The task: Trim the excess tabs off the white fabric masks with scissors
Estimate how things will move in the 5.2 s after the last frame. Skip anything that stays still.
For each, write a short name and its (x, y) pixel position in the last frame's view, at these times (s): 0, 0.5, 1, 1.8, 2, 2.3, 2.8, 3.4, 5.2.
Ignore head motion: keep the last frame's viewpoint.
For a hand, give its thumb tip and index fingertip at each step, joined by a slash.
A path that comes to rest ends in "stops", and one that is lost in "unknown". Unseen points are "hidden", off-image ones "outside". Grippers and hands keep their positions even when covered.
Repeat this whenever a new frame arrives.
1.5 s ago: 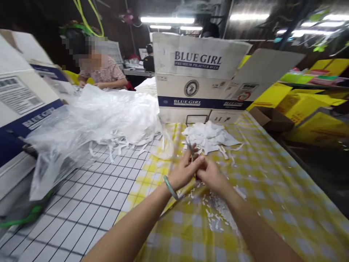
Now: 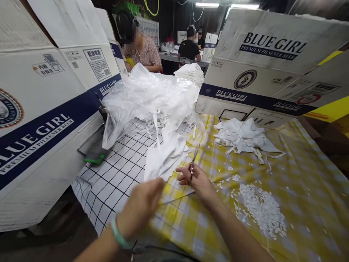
metal scissors: (193, 164) (193, 212) (184, 206) (233, 198) (223, 202) (239, 212) (236, 224) (238, 226) (226, 237)
white fabric mask: (162, 156) (164, 158) outside (199, 252) (202, 249) (196, 225) (202, 216) (204, 216) (186, 203)
left hand: (163, 184)/(162, 192) (186, 191)/(191, 189) outside (213, 205)/(219, 216) (220, 196)/(227, 210) (223, 199)/(228, 212) (227, 206)/(226, 220) (229, 208)/(229, 223) (168, 111)/(175, 122)
right hand: (181, 169)/(184, 171) (182, 219)/(190, 217) (181, 217)/(187, 206) (211, 213)/(220, 205) (209, 210)/(214, 204) (225, 224)/(237, 223) (228, 238)/(246, 239) (230, 238)/(250, 242) (230, 239)/(210, 249)

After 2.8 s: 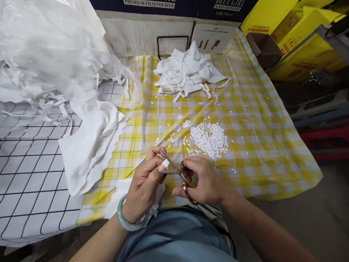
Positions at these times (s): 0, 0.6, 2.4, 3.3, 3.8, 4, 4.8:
metal scissors: (181, 172) (182, 174) (166, 195) (129, 172) (143, 147) (110, 193) (166, 174)
white fabric mask: (128, 198) (130, 197) (96, 194) (92, 194) (107, 194) (95, 182) (143, 195)
left hand: (165, 165)/(166, 179) (167, 166)/(169, 179) outside (104, 221)/(125, 225) (91, 207)/(108, 213) (89, 223)/(107, 234) (142, 165)/(151, 175)
right hand: (173, 189)/(189, 180) (175, 188)/(193, 181) (164, 200)/(155, 211) (106, 197)/(127, 181) (111, 174)/(134, 162) (93, 222)/(107, 195) (142, 197)/(156, 180)

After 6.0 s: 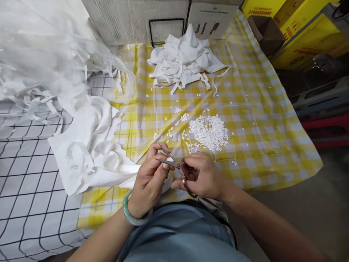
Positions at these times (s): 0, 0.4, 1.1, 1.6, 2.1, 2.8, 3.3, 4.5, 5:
metal scissors: (180, 167) (198, 168) (165, 120) (195, 56) (115, 119) (115, 152) (172, 171) (159, 164) (148, 165)
white fabric mask: (124, 173) (134, 170) (145, 143) (181, 56) stops
white fabric mask: (81, 146) (81, 146) (81, 146) (66, 150) (114, 163) (110, 172) (136, 164) (128, 153) (125, 156)
white fabric mask: hidden hidden hidden (50, 107) (50, 107) (13, 122) (51, 130) (68, 122) (68, 122)
left hand: (168, 161)/(174, 170) (192, 155)/(193, 169) (65, 124)/(75, 116) (101, 127)/(102, 123) (63, 165)/(80, 149) (29, 175)/(52, 174) outside (128, 196)/(132, 184) (113, 204)/(135, 206)
right hand: (172, 183)/(191, 178) (192, 176)/(210, 182) (137, 138)/(149, 125) (180, 64)/(196, 68) (108, 130)/(118, 120) (102, 170)/(107, 156) (161, 177)/(163, 176) (148, 171)/(144, 168) (126, 181)/(134, 173)

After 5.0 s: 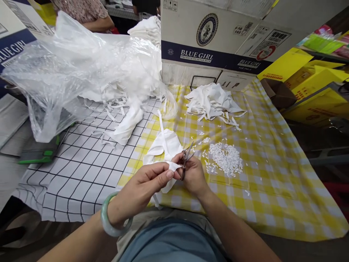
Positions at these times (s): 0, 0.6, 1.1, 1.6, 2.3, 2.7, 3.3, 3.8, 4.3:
metal scissors: (185, 162) (192, 171) (189, 171) (187, 171) (211, 175) (214, 174) (167, 165) (179, 142) (189, 156)
white fabric mask: (165, 154) (163, 152) (163, 151) (161, 152) (170, 155) (166, 172) (160, 175) (162, 179) (162, 184)
left hand: (175, 172)/(181, 181) (178, 160)/(183, 172) (182, 160)/(183, 175) (181, 164)/(185, 174) (214, 163)/(213, 175) (166, 145)/(174, 144) (151, 151)/(149, 151) (154, 166)/(158, 179) (168, 146)/(175, 157)
right hand: (169, 169)/(174, 166) (181, 183)/(190, 175) (177, 184)/(192, 177) (176, 184)/(192, 179) (205, 178)/(217, 189) (201, 177)/(207, 177) (156, 167)/(161, 158) (162, 150)/(166, 153) (171, 161)/(167, 161)

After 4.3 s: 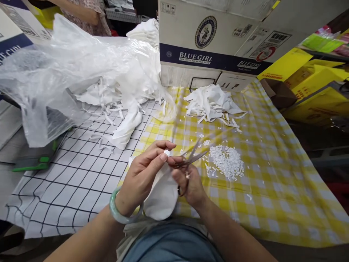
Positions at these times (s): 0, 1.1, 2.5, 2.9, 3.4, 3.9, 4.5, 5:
metal scissors: (189, 162) (198, 180) (151, 194) (269, 18) (207, 104) (174, 152) (190, 174) (188, 161)
white fabric mask: (161, 191) (145, 178) (149, 179) (206, 85) (208, 101) stops
white fabric mask: (127, 127) (127, 127) (127, 127) (127, 127) (127, 127) (164, 166) (166, 167) (176, 184)
left hand: (167, 153)/(174, 165) (191, 170)/(195, 179) (144, 192)/(147, 174) (220, 46)/(224, 38) (205, 131)/(206, 130) (162, 179)/(162, 173) (191, 182)/(197, 168) (162, 154)/(165, 156)
right hand: (170, 168)/(167, 167) (187, 190)/(204, 190) (155, 204)/(158, 199) (239, 41)/(248, 43) (193, 137)/(193, 144) (165, 154)/(168, 156) (183, 183)/(182, 183) (178, 164)/(182, 160)

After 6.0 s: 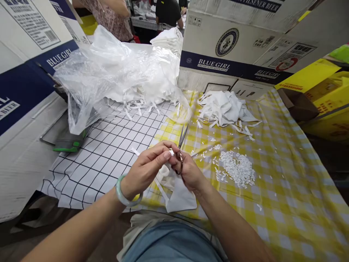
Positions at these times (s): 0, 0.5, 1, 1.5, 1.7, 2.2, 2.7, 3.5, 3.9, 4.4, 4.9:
metal scissors: (181, 148) (182, 156) (176, 158) (202, 170) (202, 170) (202, 171) (214, 173) (202, 180) (191, 187) (199, 170) (198, 171)
white fabric mask: (178, 189) (179, 185) (168, 187) (189, 175) (190, 172) (192, 170) (200, 167) (181, 176) (176, 172) (177, 167) (183, 173)
left hand: (171, 152)/(174, 166) (175, 156)/(178, 170) (162, 149)/(169, 160) (194, 160)/(200, 170) (195, 161)/(200, 171) (197, 163)/(203, 169) (213, 163)/(215, 173) (166, 189)/(168, 186) (167, 183)/(161, 188) (183, 180)/(192, 187) (188, 171)/(193, 180)
right hand: (166, 160)/(171, 163) (177, 163)/(177, 162) (162, 166)/(170, 164) (190, 179)/(206, 179) (192, 179)/(208, 179) (191, 179)/(208, 180) (205, 178)/(222, 188) (189, 182)/(196, 178) (183, 190)/(180, 182) (191, 164)/(193, 168) (180, 174)/(188, 173)

